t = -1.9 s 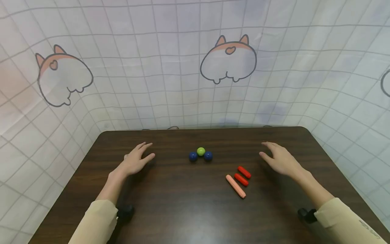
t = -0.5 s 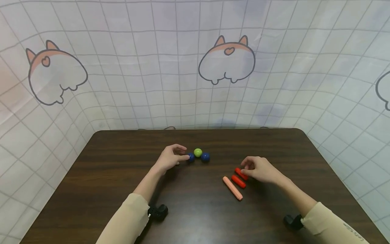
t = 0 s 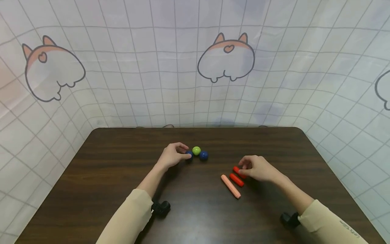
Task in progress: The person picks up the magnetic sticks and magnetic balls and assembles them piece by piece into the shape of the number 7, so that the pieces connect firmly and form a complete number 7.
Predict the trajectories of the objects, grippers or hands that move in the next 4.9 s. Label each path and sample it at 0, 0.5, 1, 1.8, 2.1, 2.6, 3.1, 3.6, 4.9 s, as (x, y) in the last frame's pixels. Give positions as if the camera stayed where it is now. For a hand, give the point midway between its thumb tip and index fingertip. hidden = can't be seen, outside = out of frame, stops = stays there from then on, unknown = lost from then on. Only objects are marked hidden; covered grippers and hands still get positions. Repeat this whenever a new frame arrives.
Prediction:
blue magnetic ball: (189, 155) (189, 156) (188, 156) (188, 160) (187, 162) (189, 163) stops
short red magnetic stick: (239, 171) (239, 171) (239, 170) (227, 162) (222, 159) (214, 160) (207, 162) (202, 163) (198, 160)
left hand: (189, 151) (190, 153) (189, 155) (188, 158) (188, 159) (190, 160) stops
right hand: (237, 167) (237, 169) (236, 168) (225, 161) (221, 158) (215, 158) (209, 160) (205, 162) (204, 150)

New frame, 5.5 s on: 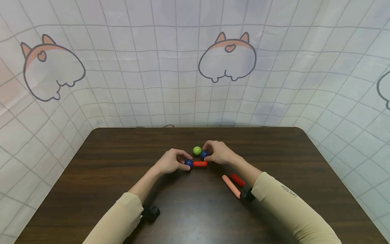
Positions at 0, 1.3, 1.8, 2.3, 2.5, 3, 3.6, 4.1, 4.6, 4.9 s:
right hand: (203, 153) (209, 155) (209, 157) (212, 155) (215, 156) (226, 166) (232, 176) (233, 176) (233, 174) (232, 171)

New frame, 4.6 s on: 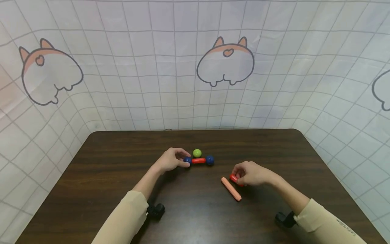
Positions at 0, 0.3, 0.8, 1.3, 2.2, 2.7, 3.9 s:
short red magnetic stick: (236, 180) (236, 177) (230, 174) (217, 175) (195, 184) (186, 192) (180, 200)
right hand: (233, 177) (232, 174) (227, 170) (214, 173) (194, 181) (186, 188) (181, 196)

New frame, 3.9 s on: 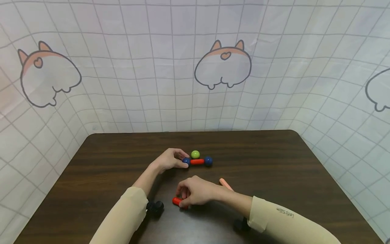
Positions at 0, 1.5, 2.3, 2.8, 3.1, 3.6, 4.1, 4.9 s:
long peach magnetic stick: (227, 186) (227, 186) (228, 189) (228, 190) (228, 190) (225, 186) (220, 182) (213, 176)
right hand: (180, 197) (223, 177) (222, 183) (222, 184) (222, 184) (218, 178) (215, 174) (210, 169)

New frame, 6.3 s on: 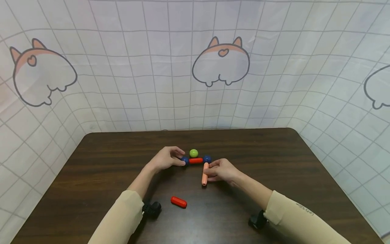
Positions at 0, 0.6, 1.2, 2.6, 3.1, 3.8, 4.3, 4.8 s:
short red magnetic stick: (179, 202) (179, 202) (180, 202) (183, 193) (186, 191) (189, 189) (194, 190) (199, 192)
left hand: (185, 157) (180, 175) (181, 194) (184, 192) (187, 189) (190, 187) (195, 187) (200, 188)

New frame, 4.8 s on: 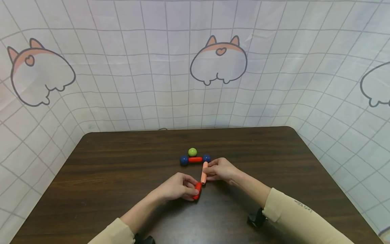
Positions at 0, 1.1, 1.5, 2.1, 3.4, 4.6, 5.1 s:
green magnetic ball: (193, 152) (193, 152) (193, 152) (193, 152) (193, 152) (185, 146) (185, 154)
left hand: (198, 186) (200, 184) (196, 169) (189, 151) (194, 150) (187, 144) (187, 152)

